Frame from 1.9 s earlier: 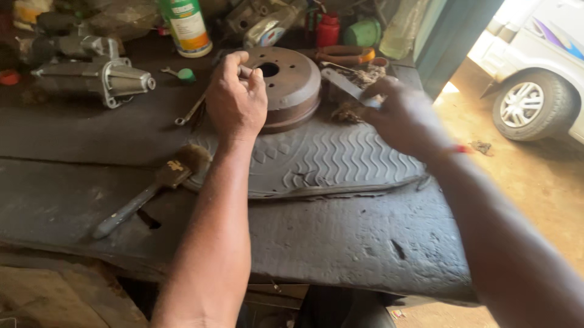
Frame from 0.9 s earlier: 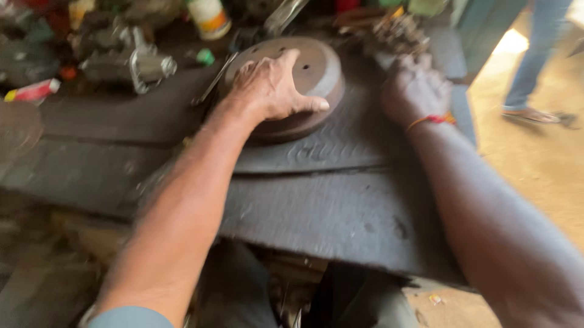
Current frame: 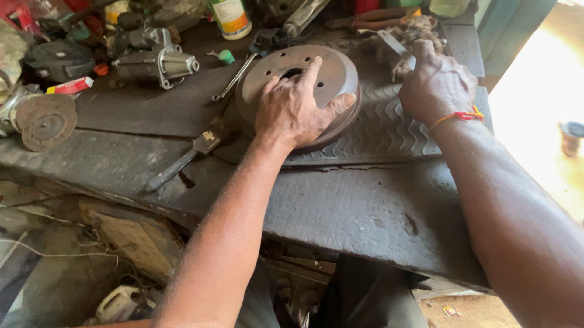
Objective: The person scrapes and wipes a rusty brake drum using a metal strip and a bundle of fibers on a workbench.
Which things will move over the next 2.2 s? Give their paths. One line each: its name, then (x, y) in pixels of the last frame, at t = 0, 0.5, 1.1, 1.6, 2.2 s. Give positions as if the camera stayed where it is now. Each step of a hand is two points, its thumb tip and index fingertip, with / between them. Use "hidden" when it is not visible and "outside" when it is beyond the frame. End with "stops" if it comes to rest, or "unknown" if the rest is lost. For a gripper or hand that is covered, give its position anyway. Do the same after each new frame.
rusty brake drum: (299, 94) (290, 92) stops
long flat metal strip: (406, 55) (417, 70) (411, 42) (400, 42) (392, 42)
left hand: (352, 101)/(315, 56) (343, 96)/(311, 58) (344, 94)/(312, 61) (344, 95)/(312, 62) (334, 84)/(310, 57)
right hand: (415, 79)/(419, 57) (457, 6)/(456, 2) (372, 68)/(383, 54) (370, 80)/(374, 70) (363, 84)/(371, 71)

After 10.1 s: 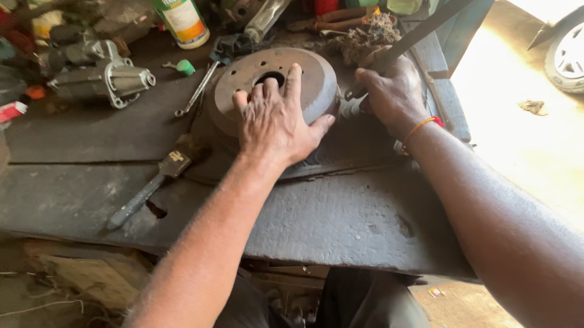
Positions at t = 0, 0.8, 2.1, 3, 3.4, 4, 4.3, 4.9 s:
rusty brake drum: (274, 98) (276, 104) (280, 88) (277, 97) (279, 93) (283, 90) (280, 88) (275, 89)
long flat metal strip: (415, 36) (389, 43) (385, 47) (379, 45) (384, 43) (377, 49) (368, 51) (359, 58)
left hand: (330, 126)/(292, 63) (324, 140)/(288, 85) (296, 133)/(280, 68) (305, 143)/(277, 92) (324, 129)/(283, 71) (318, 125)/(285, 68) (314, 120)/(280, 66) (312, 113)/(279, 66)
right hand: (361, 70)/(364, 68) (353, 77)/(353, 80) (356, 73)/(356, 71) (357, 73)/(355, 73) (356, 75)/(353, 76) (353, 76)/(352, 74) (352, 71)/(355, 65) (343, 80)/(343, 79)

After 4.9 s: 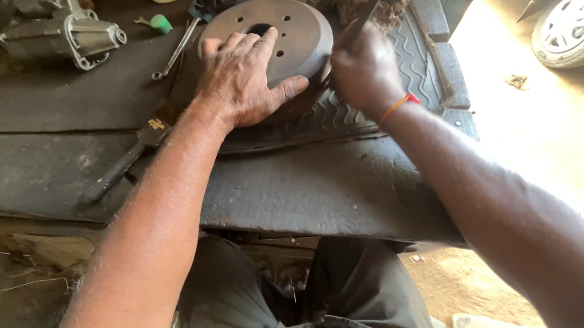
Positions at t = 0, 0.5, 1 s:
long flat metal strip: (360, 20) (334, 67) (334, 65)
right hand: (342, 46)/(342, 44) (352, 39)/(346, 40) (348, 32)/(343, 43)

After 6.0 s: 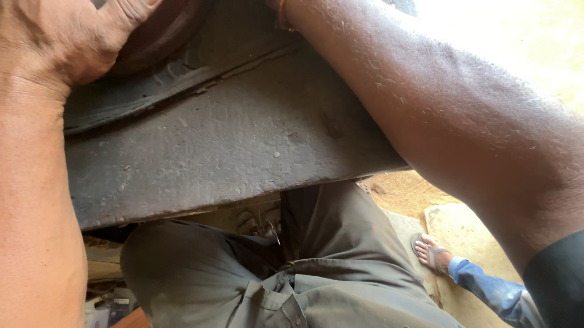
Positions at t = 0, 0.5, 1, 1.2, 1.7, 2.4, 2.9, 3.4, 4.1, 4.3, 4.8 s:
rusty brake drum: (155, 23) (152, 20) outside outside outside outside outside outside outside outside outside
left hand: (153, 23)/(113, 2) (151, 20)/outside (165, 52)/outside (163, 59)/outside outside outside outside outside (68, 4)/outside (138, 53)/outside outside

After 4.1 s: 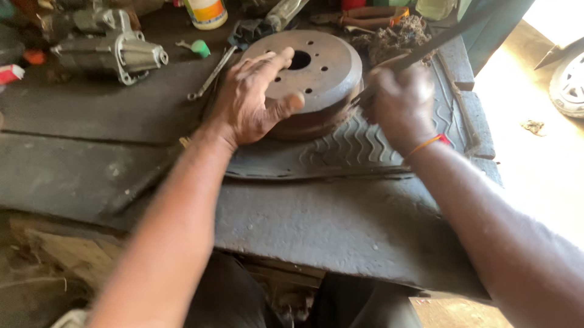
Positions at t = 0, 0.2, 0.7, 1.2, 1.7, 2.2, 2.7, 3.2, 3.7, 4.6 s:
long flat metal strip: (433, 44) (457, 45) (459, 40) (430, 44) (422, 50) (420, 50) (393, 48) (411, 65) (416, 62) (427, 51)
left hand: (297, 103)/(288, 49) (305, 133)/(295, 63) (358, 115)/(314, 62) (271, 70)/(246, 51) (267, 70)/(244, 55) (262, 68)/(241, 56) (269, 65)/(248, 53) (260, 67)/(241, 56) (256, 59)/(242, 54) (257, 62)/(240, 54)
right hand: (377, 71)/(375, 74) (399, 65)/(396, 68) (403, 59)/(399, 63) (388, 79)/(382, 81) (386, 71)/(383, 73) (375, 78)/(376, 76) (344, 94)/(346, 90) (365, 93)/(370, 83) (354, 104)/(359, 99) (365, 96)/(369, 90)

